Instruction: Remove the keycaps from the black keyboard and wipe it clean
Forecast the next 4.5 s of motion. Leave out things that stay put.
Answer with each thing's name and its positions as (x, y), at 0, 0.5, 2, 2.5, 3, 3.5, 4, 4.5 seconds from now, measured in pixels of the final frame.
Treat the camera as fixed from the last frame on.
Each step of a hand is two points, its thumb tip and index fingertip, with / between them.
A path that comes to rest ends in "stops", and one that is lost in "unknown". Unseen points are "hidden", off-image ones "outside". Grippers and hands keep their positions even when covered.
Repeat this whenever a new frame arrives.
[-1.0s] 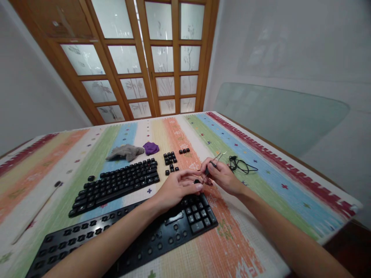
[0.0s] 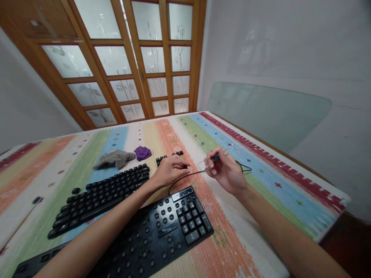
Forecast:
black keycap: (188, 171) (186, 163) (185, 152) stops
left hand: (191, 172)/(191, 167) (186, 167)/(191, 167) (183, 154)/(185, 150) (181, 154)/(184, 149) (181, 153)/(183, 148) (179, 154)/(183, 147) (181, 155)/(183, 147) (185, 154)/(186, 148)

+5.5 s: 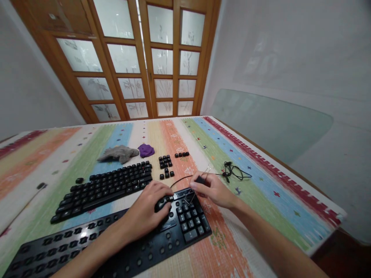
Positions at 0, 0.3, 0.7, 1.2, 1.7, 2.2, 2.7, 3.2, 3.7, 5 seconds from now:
wire keycap puller: (200, 181) (193, 190) (192, 192) (195, 189) (193, 195) (193, 195) (189, 197) (188, 197) (188, 196) (188, 187)
left hand: (170, 205)/(177, 200) (173, 217)/(179, 211) stops
right hand: (190, 186)/(193, 189) (185, 197)/(185, 197) (183, 204)/(186, 203) (189, 194)/(192, 194) (186, 205)/(187, 204) (186, 202)/(188, 204) (181, 205)/(183, 205) (182, 204)/(184, 206) (178, 204)/(181, 208) (182, 188)/(187, 194)

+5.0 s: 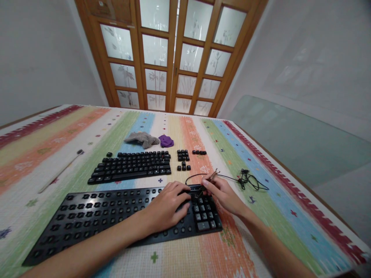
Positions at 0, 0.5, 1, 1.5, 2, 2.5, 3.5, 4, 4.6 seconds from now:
wire keycap puller: (208, 181) (210, 187) (212, 186) (211, 188) (207, 192) (212, 174) (223, 172) stops
black keycap: (196, 195) (192, 195) (186, 191) (191, 166) (194, 156) (196, 156) (201, 154) stops
black keycap: hidden hidden hidden (202, 200) (203, 198) (204, 196) (207, 180) (206, 179) (204, 176)
left hand: (188, 205)/(192, 202) (196, 210)/(197, 192) (191, 197)/(195, 193) (192, 170)/(194, 168) (192, 159)/(195, 159) (193, 157)/(193, 158) (203, 176)/(210, 165) (210, 186)/(213, 179) (206, 180)/(204, 180)
right hand: (203, 180)/(203, 188) (207, 189)/(202, 191) (210, 187)/(205, 191) (206, 192)/(205, 195) (201, 199)/(202, 201) (206, 176)/(207, 186) (218, 172)/(211, 175) (219, 172)/(214, 175) (215, 172)/(212, 177)

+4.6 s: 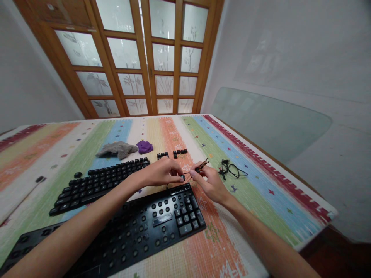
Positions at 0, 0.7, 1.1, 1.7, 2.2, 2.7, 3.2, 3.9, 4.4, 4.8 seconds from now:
wire keycap puller: (198, 169) (193, 189) (188, 183) (194, 174) (199, 169) (202, 168) (207, 163) (204, 163) stops
black keycap: (182, 178) (176, 154) hidden hidden hidden hidden hidden hidden hidden hidden
black keycap: (187, 200) hidden hidden (188, 194) (187, 178) (185, 176) (189, 169) (189, 170) (187, 171) (188, 166)
left hand: (184, 182)/(183, 181) (179, 156)/(178, 155) (179, 156)/(180, 157) (180, 156)/(179, 157) (182, 171)/(189, 158) (187, 185)/(192, 172) (189, 175)/(189, 170) (188, 174)/(188, 171) (186, 173)/(186, 174) (187, 168)/(187, 168)
right hand: (190, 172)/(190, 176) (188, 201)/(189, 200) (182, 192)/(185, 195) (186, 178)/(191, 187) (193, 171)/(192, 176) (197, 170)/(193, 173) (204, 164)/(199, 166) (198, 161)/(196, 169) (196, 163)/(193, 167) (194, 163)/(193, 166)

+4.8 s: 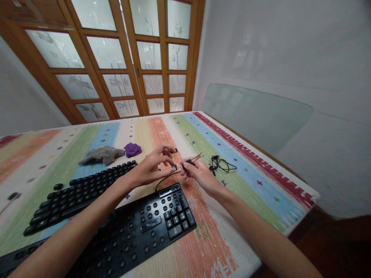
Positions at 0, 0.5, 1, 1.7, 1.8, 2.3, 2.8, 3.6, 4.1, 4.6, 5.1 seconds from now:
wire keycap puller: (188, 163) (189, 161) (190, 162) (189, 163) (189, 162) (191, 163) (185, 187) (183, 201) (183, 189) (183, 180) (184, 178)
black keycap: (174, 167) hidden hidden hidden hidden (172, 155) stops
black keycap: (179, 208) (179, 208) (179, 208) (179, 208) (179, 208) (179, 208) (179, 208) hidden hidden (179, 207) (173, 191)
left hand: (174, 169)/(174, 168) (172, 157)/(174, 158) (173, 155)/(175, 155) (173, 155)/(173, 155) (173, 154)/(173, 155) (165, 159)/(167, 157) (159, 217)/(166, 211) (161, 229)/(170, 221) (162, 232)/(172, 220) (165, 227)/(172, 216) (176, 203)/(176, 187)
right hand: (181, 163)/(181, 166) (184, 160)/(183, 163) (183, 162)/(181, 164) (183, 164)/(180, 165) (184, 163)/(180, 165) (183, 167)/(184, 171) (178, 199)/(182, 200) (178, 216)/(177, 210) (176, 203)/(179, 205) (175, 188)/(180, 192) (178, 184)/(176, 185)

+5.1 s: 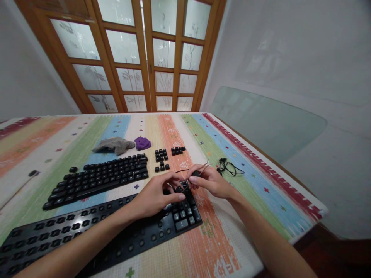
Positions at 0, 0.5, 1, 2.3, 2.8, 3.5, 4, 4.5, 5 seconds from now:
wire keycap puller: (195, 175) (196, 176) (195, 168) (198, 170) (193, 186) (187, 193) (185, 178) (191, 181) (193, 179)
black keycap: (184, 185) (181, 187) (177, 177) (182, 155) stops
black keycap: (181, 206) (181, 206) (181, 206) (181, 206) (181, 206) (181, 204) (181, 203) (179, 194) (177, 194)
left hand: (185, 198)/(185, 183) (182, 195)/(181, 183) (177, 178)/(181, 175) (180, 154)/(183, 154) (168, 195)/(172, 195) (167, 217)/(173, 214) (171, 216)/(172, 215) (181, 207)/(180, 190) (178, 200)/(177, 189)
right hand: (190, 180)/(187, 181) (190, 182)/(185, 181) (189, 171)/(187, 173) (191, 175)/(189, 177) (184, 198)/(184, 199) (179, 206)/(181, 207) (176, 183)/(184, 192) (186, 186)/(185, 188) (189, 183)/(185, 185)

